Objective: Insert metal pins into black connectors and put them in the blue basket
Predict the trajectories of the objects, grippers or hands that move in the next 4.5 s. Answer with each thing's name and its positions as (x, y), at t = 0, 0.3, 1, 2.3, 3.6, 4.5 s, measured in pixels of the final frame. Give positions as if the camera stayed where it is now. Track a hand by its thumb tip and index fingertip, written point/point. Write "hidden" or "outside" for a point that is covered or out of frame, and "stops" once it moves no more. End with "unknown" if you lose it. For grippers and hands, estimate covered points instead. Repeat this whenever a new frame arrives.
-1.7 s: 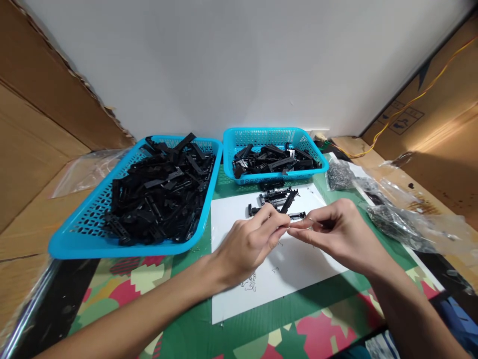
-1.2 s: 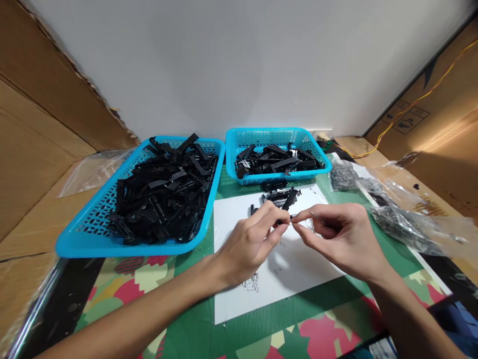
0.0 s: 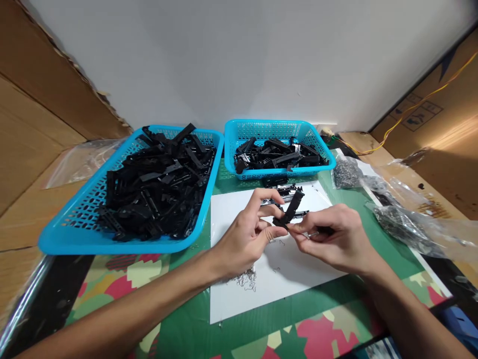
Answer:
black plastic connector: (291, 209) (293, 213) (283, 217) (278, 229) hidden hidden
thin metal pick tool: hidden hidden hidden hidden (323, 151) (289, 186)
left hand: (285, 229)/(282, 207) (291, 222)/(281, 222) (287, 226)/(286, 216) (278, 234)/(278, 231) (255, 201)/(264, 196) (261, 202)/(258, 189)
right hand: (295, 235)/(301, 246) (292, 228)/(288, 232) (298, 221)/(293, 225) (284, 211)/(288, 221) (314, 148)/(310, 157) (275, 181)/(277, 182)

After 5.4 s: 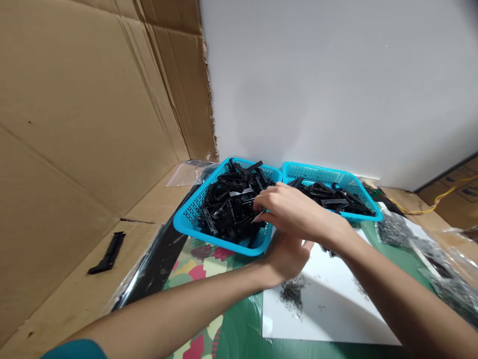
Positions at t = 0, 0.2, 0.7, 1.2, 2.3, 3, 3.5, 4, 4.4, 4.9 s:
black plastic connector: hidden (282, 194) (333, 226) (339, 233) (335, 247) (333, 247) (345, 268) (342, 264) stops
thin metal pick tool: (258, 216) (301, 202) (352, 268) (335, 274) hidden hidden hidden hidden hidden hidden
left hand: (309, 235)/(313, 221) (303, 211)/(316, 221) (342, 227)/(333, 219) (341, 232)/(339, 235) (348, 259)/(351, 263) (344, 254)/(344, 265) (348, 273)/(343, 275) (348, 274)/(344, 278) (346, 274)/(346, 278) (343, 273)/(343, 273)
right hand: (256, 217)/(259, 215) (292, 199)/(296, 198) (337, 248)/(338, 254) (337, 272)/(331, 276) (357, 264)/(357, 273) (349, 256)/(344, 260) (368, 268)/(377, 285) (354, 269)/(360, 282) (352, 268)/(363, 284) (359, 266)/(353, 271)

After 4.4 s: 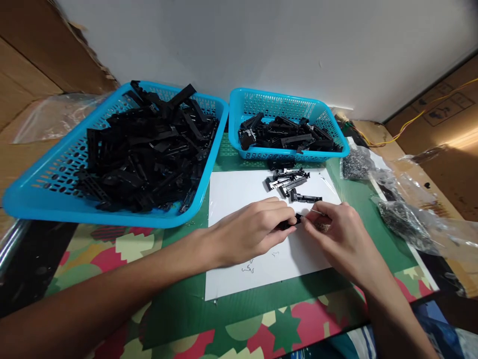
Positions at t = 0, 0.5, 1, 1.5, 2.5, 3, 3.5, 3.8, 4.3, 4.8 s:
black plastic connector: (291, 221) (290, 220) (289, 218) (288, 216) (285, 195) (294, 191) (302, 209) (301, 201) (302, 187) (303, 197)
thin metal pick tool: hidden hidden (358, 204) (332, 204) (289, 234) (278, 243) (322, 217) (314, 212) (327, 218) (305, 233)
left hand: (295, 230)/(294, 233) (292, 229)/(293, 229) (290, 223)/(291, 224) (292, 221)/(291, 226) (295, 206)/(303, 195) (295, 207)/(299, 207) (300, 225)/(299, 230) (296, 217)/(295, 225) (293, 206)/(307, 202) (300, 224)/(303, 193)
right hand: (303, 220)/(312, 234) (309, 217)/(303, 222) (335, 208)/(332, 204) (310, 208)/(314, 213) (296, 244)/(285, 249) (286, 249)/(280, 260) (300, 221)/(305, 208) (299, 218)/(300, 218) (319, 212)/(318, 214) (304, 220)/(301, 225)

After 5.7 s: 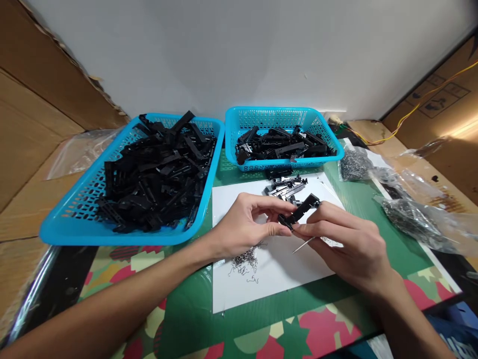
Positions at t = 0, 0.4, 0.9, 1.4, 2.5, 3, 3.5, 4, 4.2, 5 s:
black plastic connector: (300, 211) (300, 211) (293, 218) (285, 220) hidden hidden hidden hidden hidden hidden
black plastic connector: hidden hidden hidden hidden hidden hidden hidden (299, 194) (303, 208) (295, 199)
thin metal pick tool: (303, 244) (304, 233) (311, 226) (328, 191) hidden (198, 187) (166, 183) (336, 177) (336, 191) (342, 225)
left hand: (296, 234)/(297, 211) (302, 221)/(299, 224) (298, 227)/(298, 215) (285, 226)/(294, 222) (283, 220)/(287, 213) unknown
right hand: (304, 229)/(295, 237) (303, 222)/(295, 226) (313, 219)/(303, 225) (309, 199)/(309, 202) (313, 203)/(298, 197) (195, 198)/(198, 192) (164, 197)/(184, 202) (324, 197)/(328, 201) (322, 208)/(320, 211) (343, 225)/(346, 233)

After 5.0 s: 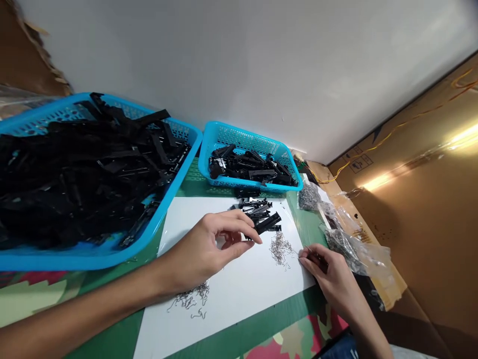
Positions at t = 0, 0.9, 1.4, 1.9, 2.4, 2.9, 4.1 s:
black plastic connector: (264, 224) (262, 226) (255, 212) (255, 215) (259, 217) (257, 242) (260, 241)
thin metal pick tool: (299, 253) (300, 240) hidden hidden hidden hidden hidden
left hand: (254, 241)/(263, 246) (251, 241)/(263, 246) (253, 230)/(257, 230) (256, 228)/(252, 238) (256, 234)/(256, 240) (261, 249)/(258, 249) (256, 250)/(258, 253)
right hand: (300, 254)/(301, 261) (297, 243)/(299, 251) (253, 223)/(256, 227) (263, 233)/(257, 234) (264, 234)/(264, 237) (271, 243)/(279, 250) (268, 239)/(274, 252)

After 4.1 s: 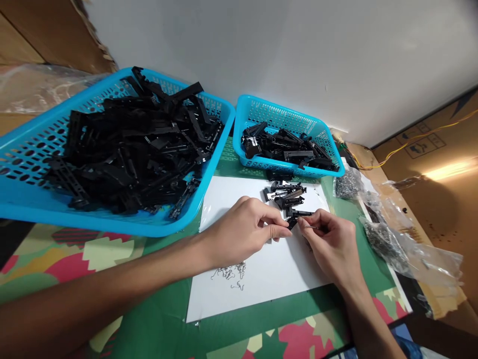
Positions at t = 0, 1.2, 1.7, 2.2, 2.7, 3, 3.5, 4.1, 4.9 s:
black plastic connector: (291, 222) (292, 223) (292, 225) (294, 224) (288, 207) (285, 188) (289, 183) (296, 194) (297, 194)
thin metal pick tool: hidden hidden hidden hidden hidden hidden (322, 219) (323, 221) (321, 207)
left hand: (289, 231)/(290, 234) (288, 234)/(289, 233) (289, 235)/(291, 234) (288, 235)/(292, 235) (292, 202)/(292, 204) (283, 194)/(292, 192) (295, 214)/(297, 205) (292, 224)/(293, 223) (296, 211)/(285, 220)
right hand: (299, 221)/(304, 234) (310, 207)/(317, 214) (311, 206)/(317, 216) (305, 210)/(312, 219) (291, 238)/(279, 242) (271, 237)/(265, 243) (306, 214)/(305, 223) (303, 212)/(309, 237) (290, 210)/(289, 215)

